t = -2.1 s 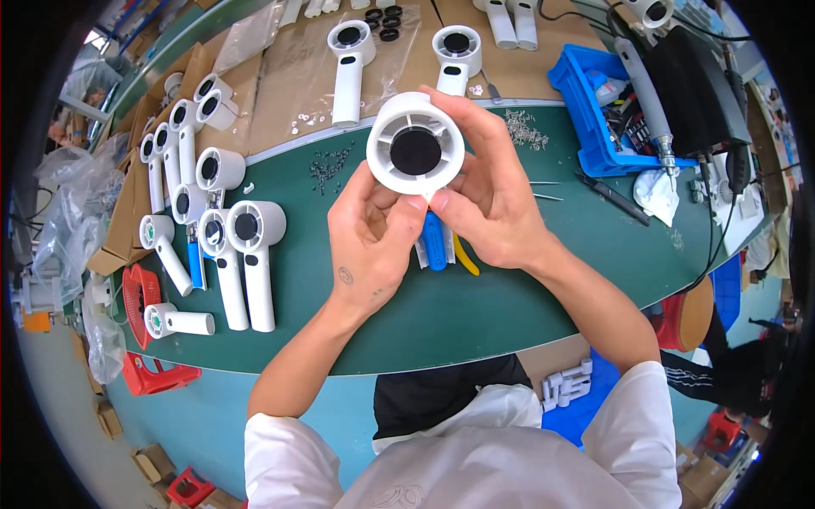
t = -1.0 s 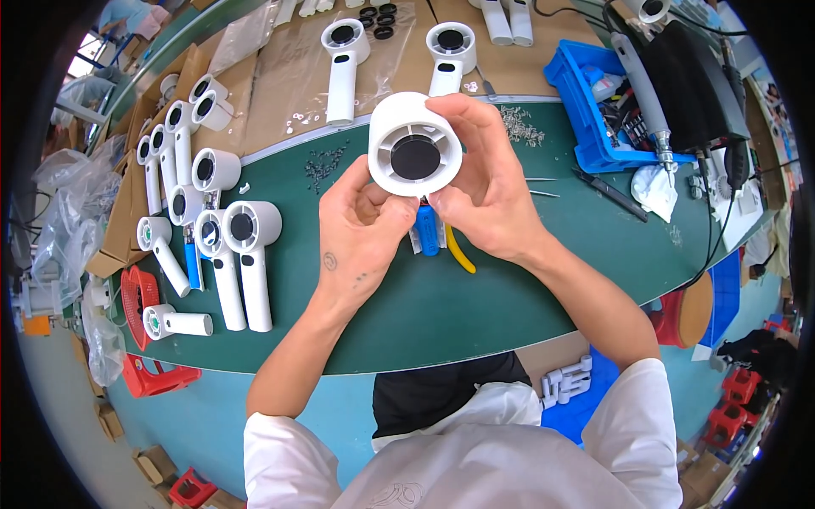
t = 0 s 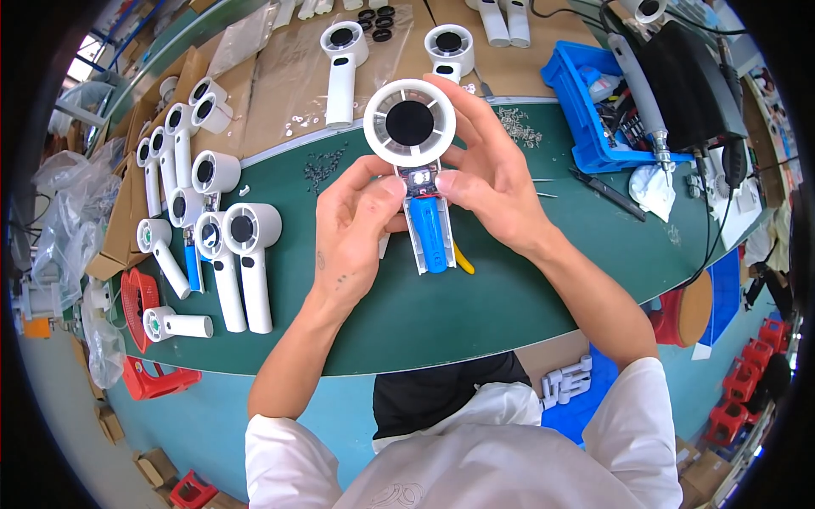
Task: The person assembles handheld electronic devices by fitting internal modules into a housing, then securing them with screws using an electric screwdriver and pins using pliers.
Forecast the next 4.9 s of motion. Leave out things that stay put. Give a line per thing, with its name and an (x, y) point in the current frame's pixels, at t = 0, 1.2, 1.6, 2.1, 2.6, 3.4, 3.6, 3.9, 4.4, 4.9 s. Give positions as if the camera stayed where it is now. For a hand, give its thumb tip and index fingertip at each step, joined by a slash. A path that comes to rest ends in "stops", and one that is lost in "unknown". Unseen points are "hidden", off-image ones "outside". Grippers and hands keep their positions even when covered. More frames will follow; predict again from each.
white handheld fan with blue battery: (418, 165) (414, 167) (416, 170) (412, 172) (413, 175) (414, 170) (413, 169) (414, 170) (391, 157) (421, 100)
left hand: (397, 177)/(412, 168) (398, 176)/(411, 167) (399, 181)/(410, 161) (401, 178)/(410, 154) (399, 176)/(412, 157) (397, 174)/(410, 161) (403, 178)/(411, 162) (406, 176)/(411, 162) (383, 167)/(389, 154) (345, 178)/(333, 155)
right hand: (441, 181)/(433, 81) (437, 181)/(425, 88) (432, 193)/(423, 86) (438, 191)/(428, 88) (438, 191)/(429, 87) (438, 186)/(434, 81) (438, 186)/(436, 79) (438, 190)/(431, 85) (415, 196)/(426, 90) (402, 141)/(390, 113)

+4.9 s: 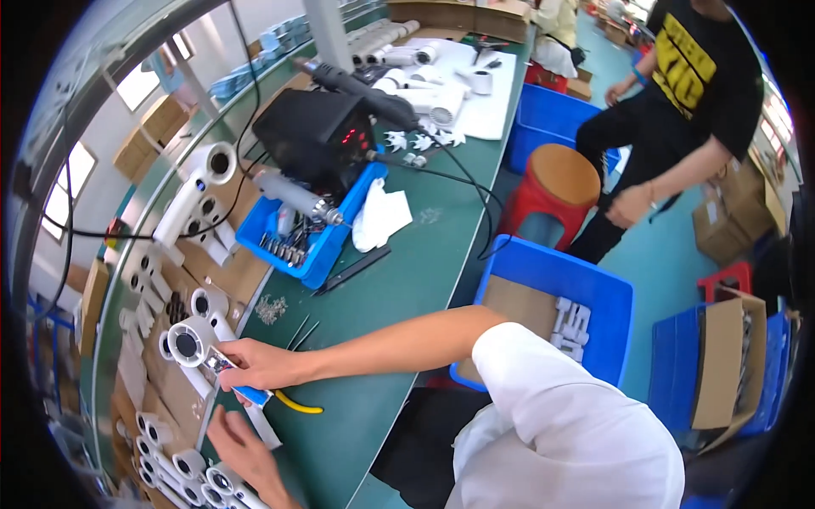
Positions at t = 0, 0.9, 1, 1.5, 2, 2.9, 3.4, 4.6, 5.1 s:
white handheld fan with blue battery: (214, 359) (224, 335) (225, 342) (225, 342) (227, 348) (228, 347) (233, 333) (228, 367) (227, 373)
white fan handle cover: (261, 424) (240, 405) (242, 406) (242, 401) (237, 405) (237, 403) (224, 399) hidden (232, 409)
left hand: (234, 418)/(221, 411) (226, 406)/(235, 391) (228, 407)/(239, 390) (230, 405)/(240, 386) (229, 403)/(232, 375) (236, 403)/(230, 375) (231, 393)/(220, 379) unknown
right hand: (224, 387)/(212, 376) (225, 366)/(215, 342) (228, 375)/(219, 349) (234, 377)/(222, 353) (242, 392)/(228, 359) (239, 391)/(229, 357) (240, 322)/(231, 346) (237, 372)/(229, 374) (239, 387)/(225, 383)

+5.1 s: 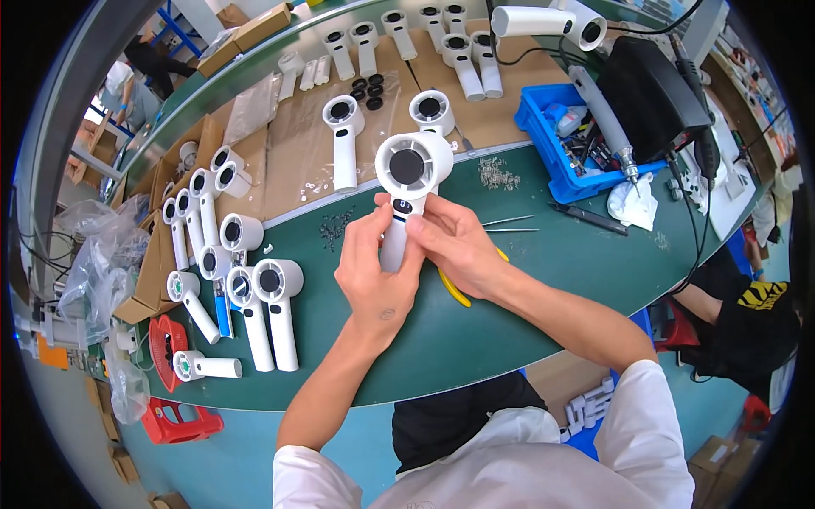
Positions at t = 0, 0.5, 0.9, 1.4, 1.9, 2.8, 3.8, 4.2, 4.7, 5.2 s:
white handheld fan with blue battery: (409, 191) (417, 196) (406, 205) (401, 205) (403, 200) (401, 201) (437, 359) (447, 407) (453, 402) (469, 332)
white fan handle cover: (397, 233) (421, 239) (413, 247) (411, 246) (413, 241) (413, 242) (455, 412) (450, 443) (443, 433) (362, 346)
left hand: (415, 232)/(390, 204) (430, 243)/(442, 229) (420, 248)/(433, 241) (412, 247)/(427, 234) (417, 243)/(429, 229) (420, 245)/(429, 229) (409, 374)/(431, 387) (435, 446)/(424, 410) (445, 425)/(429, 401) (371, 340)/(339, 328)
right hand: (417, 215)/(390, 196) (427, 205)/(398, 201) (420, 215)/(392, 216) (418, 223)/(391, 217) (421, 217)/(393, 216) (422, 214)/(392, 215) (496, 359)/(443, 298) (475, 421)/(453, 358) (496, 414)/(472, 341) (523, 297)/(474, 261)

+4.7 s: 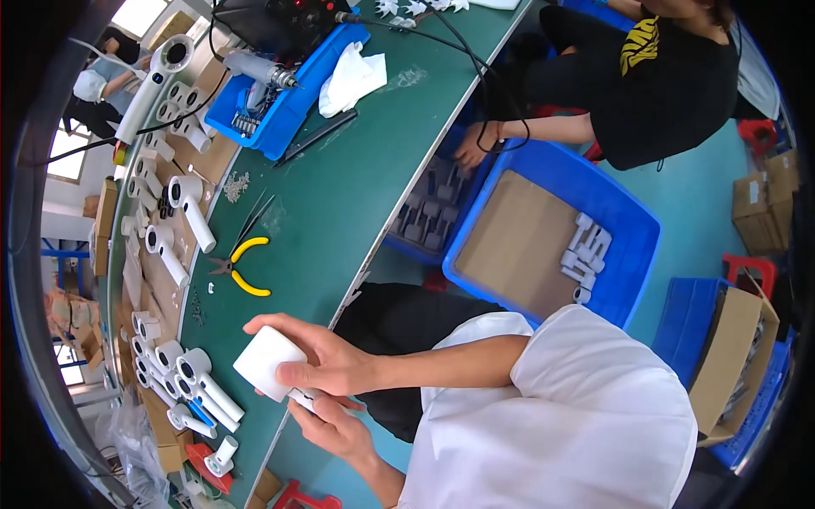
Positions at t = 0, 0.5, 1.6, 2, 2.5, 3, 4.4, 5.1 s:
white handheld fan with blue battery: (287, 378) (266, 318) (279, 332) (279, 332) (281, 330) (278, 332) (187, 226) (185, 250)
white fan handle cover: (312, 406) (251, 372) (244, 373) (244, 373) (244, 373) (244, 373) (189, 282) (189, 290)
left hand: (310, 399)/(311, 383) (258, 364)/(243, 369) (293, 344)/(274, 339) (292, 342)/(274, 338) (292, 343)/(273, 335) (292, 345)/(270, 339) (198, 286)/(186, 269) (215, 279)/(193, 271)
right hand: (278, 376)/(247, 328) (272, 264)/(242, 266) (260, 280)/(243, 305) (263, 278)/(244, 301) (264, 277)/(244, 299) (264, 277)/(242, 299) (174, 187)/(168, 196) (172, 223)/(175, 208)

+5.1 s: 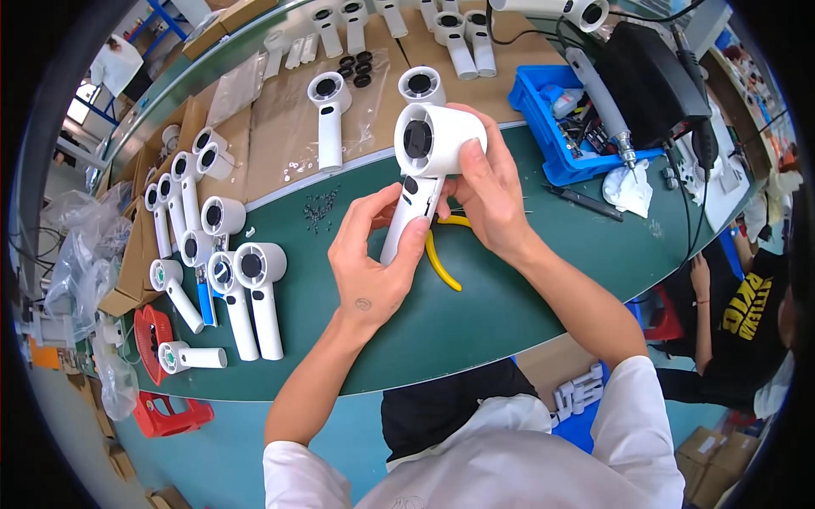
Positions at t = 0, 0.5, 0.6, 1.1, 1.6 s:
white handheld fan with blue battery: (430, 168) (404, 175) (384, 165) (394, 157) (375, 170)
white fan handle cover: (406, 219) (398, 219) (383, 217) (406, 208) (403, 221)
left hand: (420, 224)/(400, 189) (397, 218)/(379, 189) (378, 212)/(360, 188) (382, 209)/(362, 179) (379, 223)/(398, 205)
right hand: (474, 140)/(448, 112) (427, 162)/(428, 114) (397, 180)/(402, 128) (396, 184)/(380, 177) (392, 201)/(374, 184)

